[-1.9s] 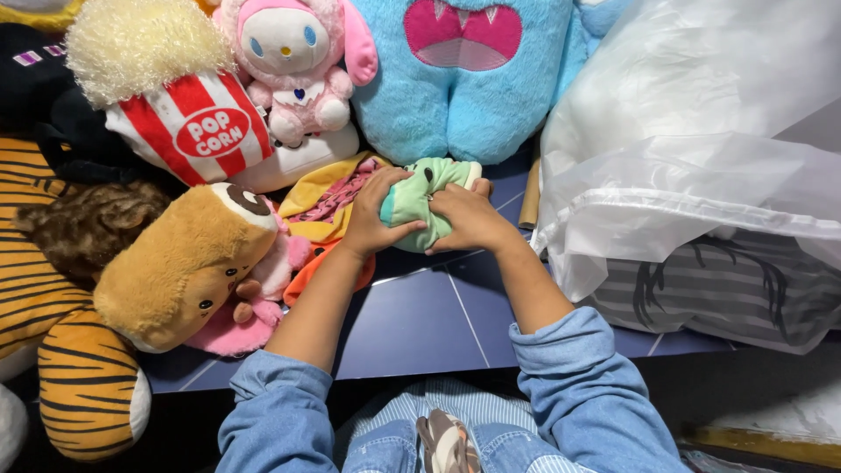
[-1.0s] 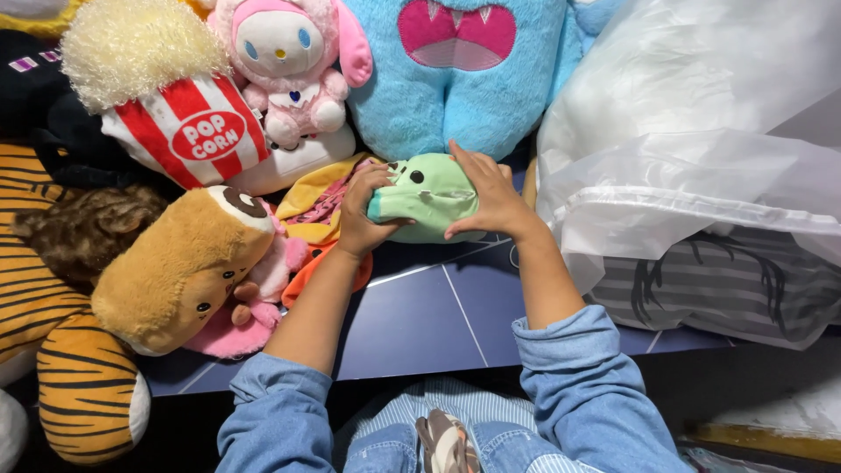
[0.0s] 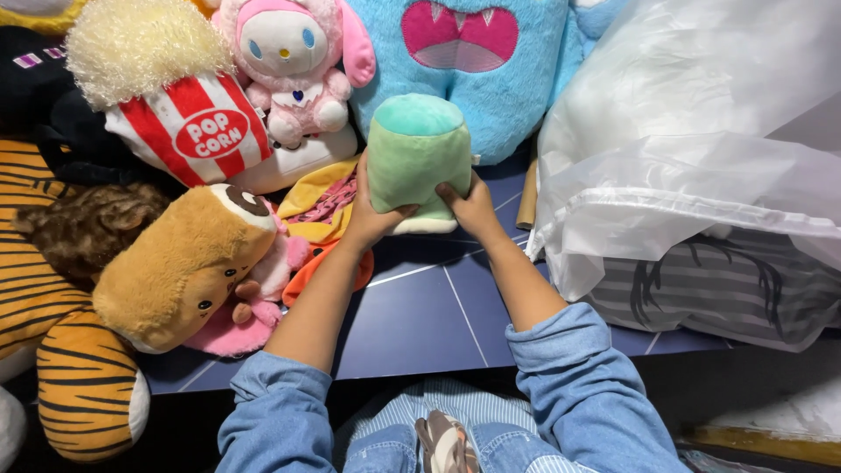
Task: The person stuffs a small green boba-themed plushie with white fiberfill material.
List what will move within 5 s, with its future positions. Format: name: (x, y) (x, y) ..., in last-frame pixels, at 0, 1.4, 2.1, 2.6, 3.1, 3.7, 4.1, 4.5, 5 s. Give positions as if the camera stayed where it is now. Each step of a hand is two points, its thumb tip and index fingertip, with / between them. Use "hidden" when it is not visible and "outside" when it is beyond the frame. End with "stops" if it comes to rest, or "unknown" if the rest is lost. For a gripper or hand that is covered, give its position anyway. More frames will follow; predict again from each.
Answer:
small green boba plushie: (419, 162) (426, 176) (412, 179) (432, 208) (419, 192) (429, 200) (414, 196) (427, 200) (394, 174)
left hand: (423, 207)/(373, 138) (431, 240)/(388, 161) (397, 209)/(361, 155) (432, 248)/(410, 191) (421, 236)/(369, 158) (433, 252)/(391, 171) (417, 241)/(381, 171) (435, 247)/(385, 162) (423, 213)/(337, 162)
right hand: (431, 183)/(444, 172) (444, 197)/(443, 170) (435, 202)/(457, 153) (437, 195)/(463, 154) (435, 202)/(470, 134) (437, 210)/(458, 160) (432, 218)/(445, 170) (433, 205)/(453, 158) (407, 229)/(420, 187)

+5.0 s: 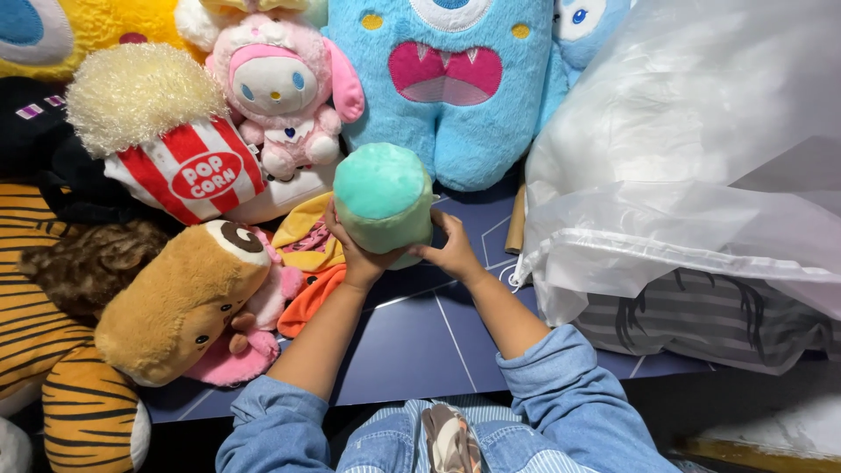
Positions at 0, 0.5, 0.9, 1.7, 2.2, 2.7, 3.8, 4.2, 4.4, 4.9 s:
small green boba plushie: (385, 204) (419, 216) (402, 213) (409, 227) (385, 210) (397, 213) (409, 223) (390, 212) (389, 211) (419, 236)
left hand: (414, 241)/(330, 196) (426, 284)/(380, 209) (413, 252)/(360, 195) (415, 254)/(394, 216) (394, 234)/(364, 204) (414, 248)/(373, 199) (417, 260)/(384, 206) (402, 243)/(370, 205) (381, 231)/(369, 207) (415, 276)/(401, 214)
right hand: (399, 257)/(411, 214) (405, 268)/(413, 225) (404, 265)/(414, 226) (416, 272)/(413, 232) (415, 252)/(425, 216) (406, 280)/(411, 241) (414, 273)/(409, 237) (416, 252)/(419, 220) (445, 208)/(449, 191) (436, 231)/(450, 196)

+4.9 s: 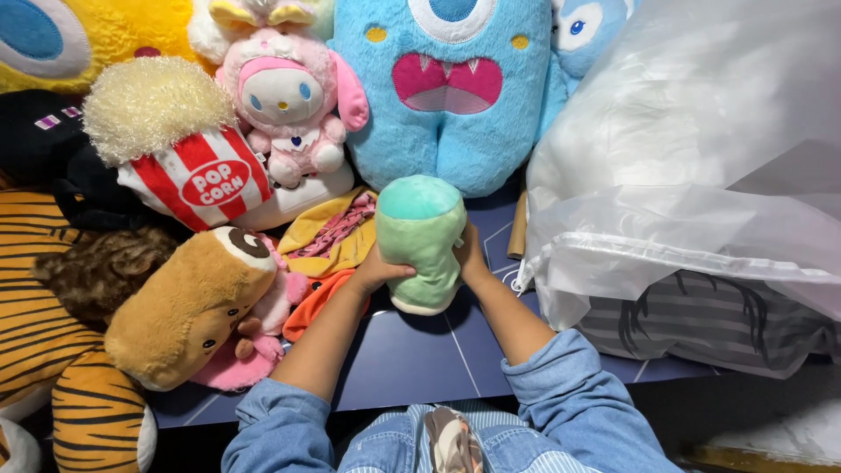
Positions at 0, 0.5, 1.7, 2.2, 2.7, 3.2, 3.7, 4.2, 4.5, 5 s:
small green boba plushie: (420, 242) (416, 245) (424, 248) (398, 218) (391, 224) (384, 223) (384, 223) (406, 242) (410, 237) (424, 229)
left hand: (416, 281)/(402, 220) (403, 255)/(404, 221) (417, 265)/(397, 214) (406, 261)/(368, 209) (398, 241)/(354, 214) (390, 235)/(332, 209) (383, 228)/(330, 203) (410, 267)/(363, 203) (401, 271)/(354, 202) (414, 287)/(378, 207)
right hand: (437, 237)/(451, 202) (426, 246)/(461, 169) (434, 230)/(450, 188) (418, 250)/(424, 213) (403, 274)/(410, 254) (402, 292)/(406, 249) (405, 271)/(417, 249) (430, 263)/(436, 198) (438, 240)/(443, 210) (441, 237)/(469, 180)

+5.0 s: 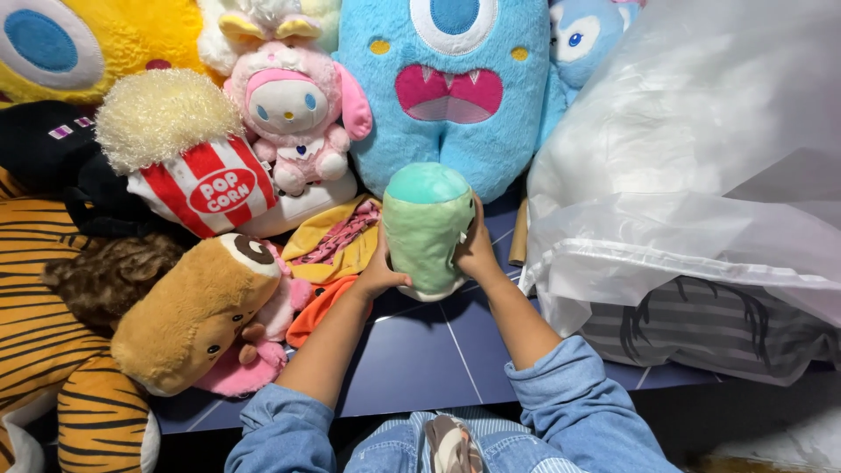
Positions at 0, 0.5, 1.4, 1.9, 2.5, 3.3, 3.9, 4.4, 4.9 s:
small green boba plushie: (427, 230) (437, 236) (429, 236) (395, 215) (415, 228) (408, 223) (402, 222) (392, 217) (412, 235)
left hand: (417, 288)/(381, 209) (445, 279)/(400, 208) (434, 270)/(398, 214) (415, 262)/(362, 208) (424, 254)/(367, 203) (422, 258)/(365, 201) (421, 259)/(363, 200) (410, 249)/(352, 204) (409, 267)/(375, 212)
right hand: (443, 238)/(471, 182) (456, 220)/(470, 196) (441, 225)/(458, 176) (411, 269)/(425, 236) (413, 279)/(419, 239) (426, 240)/(423, 240) (419, 289)/(423, 254) (422, 281)/(424, 244) (423, 266)/(434, 213)

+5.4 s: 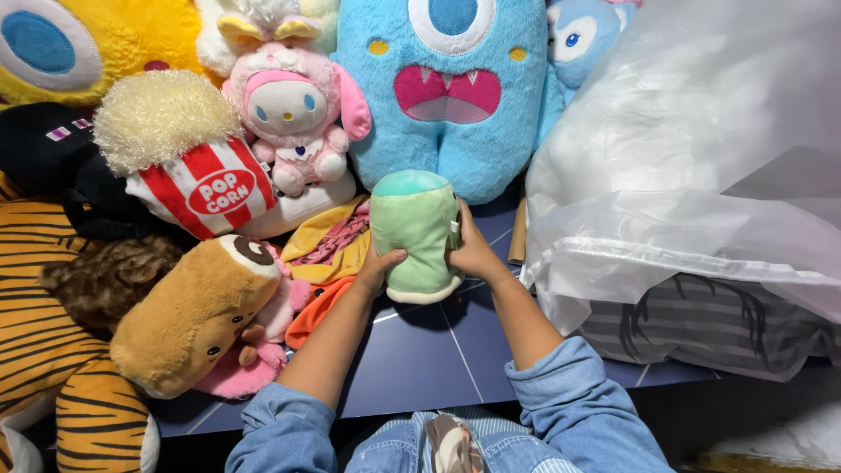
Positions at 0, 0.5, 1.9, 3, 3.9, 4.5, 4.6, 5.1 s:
small green boba plushie: (415, 236) (437, 253) (431, 253) (433, 250) (416, 237) (395, 219) (395, 216) (402, 221)
left hand: (410, 253)/(390, 216) (432, 276)/(418, 228) (427, 279)/(414, 232) (431, 280)/(413, 226) (417, 279)/(387, 213) (403, 245)/(350, 204) (409, 250)/(355, 205) (421, 264)/(366, 205)
right hand: (434, 252)/(452, 192) (455, 222)/(463, 207) (439, 243)/(453, 192) (445, 222)/(455, 200) (443, 249)/(448, 211) (415, 268)/(422, 241) (414, 263)/(423, 232) (414, 287)/(416, 250)

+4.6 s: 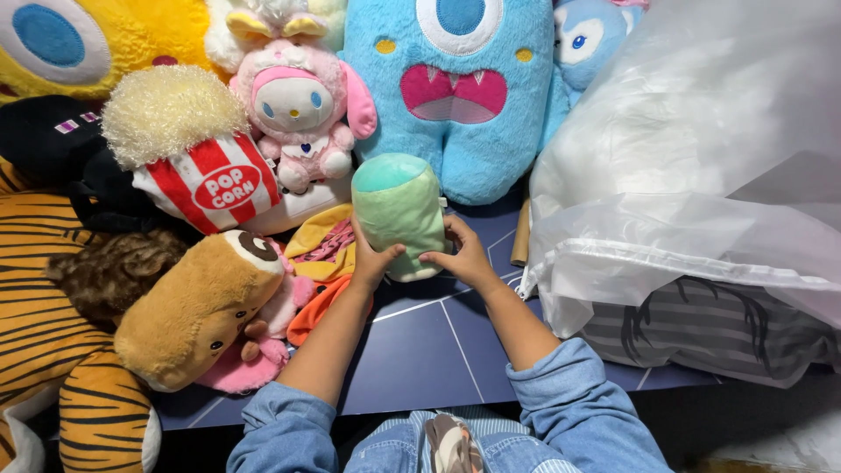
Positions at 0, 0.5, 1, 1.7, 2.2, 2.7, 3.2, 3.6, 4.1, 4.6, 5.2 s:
small green boba plushie: (398, 215) (405, 220) (404, 221) (397, 220) (404, 223) (400, 220) (408, 225) (407, 221) (411, 223) (401, 222) (410, 233)
left hand: (412, 249)/(358, 204) (423, 264)/(369, 204) (418, 258)/(364, 203) (416, 255)/(370, 211) (418, 248)/(372, 207) (421, 249)/(372, 207) (428, 251)/(373, 207) (428, 253)/(368, 205) (428, 253)/(372, 200) (420, 253)/(374, 207) (408, 262)/(387, 217)
right hand: (416, 262)/(426, 232) (416, 286)/(418, 250) (421, 273)/(421, 240) (414, 268)/(416, 255) (413, 273)/(413, 242) (420, 264)/(417, 234) (417, 263)/(420, 242) (419, 261)/(420, 232) (423, 260)/(423, 233) (420, 261)/(418, 243) (423, 256)/(449, 195)

